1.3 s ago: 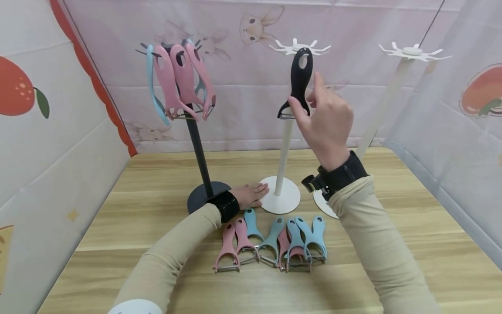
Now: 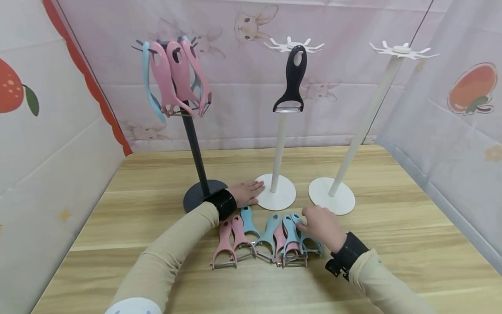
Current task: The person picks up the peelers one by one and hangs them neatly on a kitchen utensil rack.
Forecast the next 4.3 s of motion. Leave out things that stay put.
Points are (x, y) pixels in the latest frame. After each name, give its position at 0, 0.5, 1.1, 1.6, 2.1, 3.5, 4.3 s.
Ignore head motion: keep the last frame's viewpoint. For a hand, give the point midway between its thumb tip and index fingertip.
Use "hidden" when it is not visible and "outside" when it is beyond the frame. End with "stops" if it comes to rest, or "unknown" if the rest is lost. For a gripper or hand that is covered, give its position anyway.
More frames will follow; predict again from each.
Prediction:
light blue peeler: (303, 230) (302, 231) (305, 229) (307, 209) (311, 163) (306, 79) (309, 81)
right hand: (298, 224) (300, 229) (301, 229) (300, 206) (307, 158) (301, 74) (307, 118)

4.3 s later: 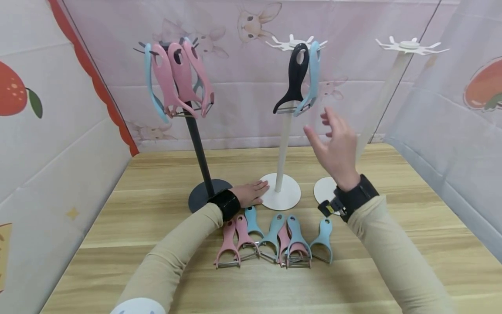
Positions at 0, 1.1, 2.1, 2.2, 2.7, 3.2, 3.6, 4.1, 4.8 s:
light blue peeler: (323, 239) (323, 239) (322, 233) (322, 229) (326, 183) (329, 135) (331, 95) (327, 68) (320, 76)
right hand: (311, 117) (309, 216) (321, 227) (322, 223) (323, 181) (327, 134) (329, 93) (324, 66) (317, 79)

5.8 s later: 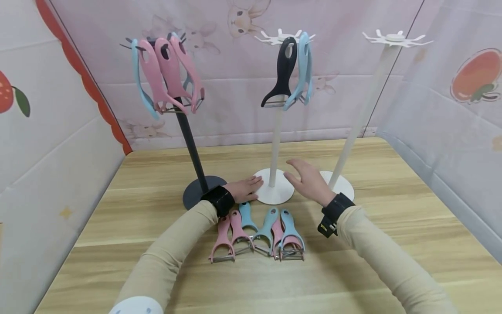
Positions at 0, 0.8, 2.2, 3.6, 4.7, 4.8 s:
pink peeler: (223, 238) (223, 238) (221, 237) (238, 170) (256, 78) (260, 75)
left hand: (257, 189) (242, 193) (223, 235) (234, 165) (251, 78) (254, 76)
right hand: (282, 167) (277, 188) (273, 190) unknown

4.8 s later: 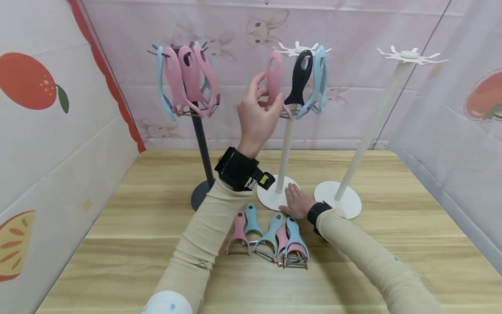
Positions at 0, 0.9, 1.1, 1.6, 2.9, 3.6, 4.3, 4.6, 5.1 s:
pink peeler: (275, 84) (285, 77) stops
pink peeler: (239, 234) (239, 234) (239, 234) (239, 234) (240, 238) (238, 235) (240, 221) (244, 198) (249, 155)
left hand: (270, 84) (283, 77) (282, 82) (262, 118) (241, 226) (234, 232) (238, 216) (242, 196) (244, 155)

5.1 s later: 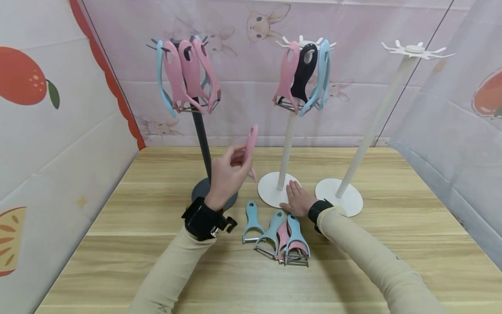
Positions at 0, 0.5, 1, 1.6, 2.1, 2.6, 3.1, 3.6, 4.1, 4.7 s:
pink peeler: (250, 152) (260, 100) (264, 72) (277, 71) (273, 73) stops
left hand: (246, 152) (255, 105) (260, 78) (270, 75) (267, 82) (257, 126) (258, 167) (256, 185) (261, 194) (259, 199)

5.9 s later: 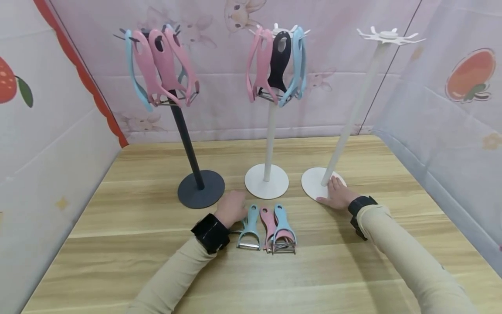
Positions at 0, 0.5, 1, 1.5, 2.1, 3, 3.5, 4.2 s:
light blue peeler: (242, 218) (254, 181) (297, 139) (323, 93) (345, 63) (354, 66) stops
left hand: (238, 207) (252, 177) (294, 136) (320, 90) (343, 67) (332, 85) (298, 134) (258, 200)

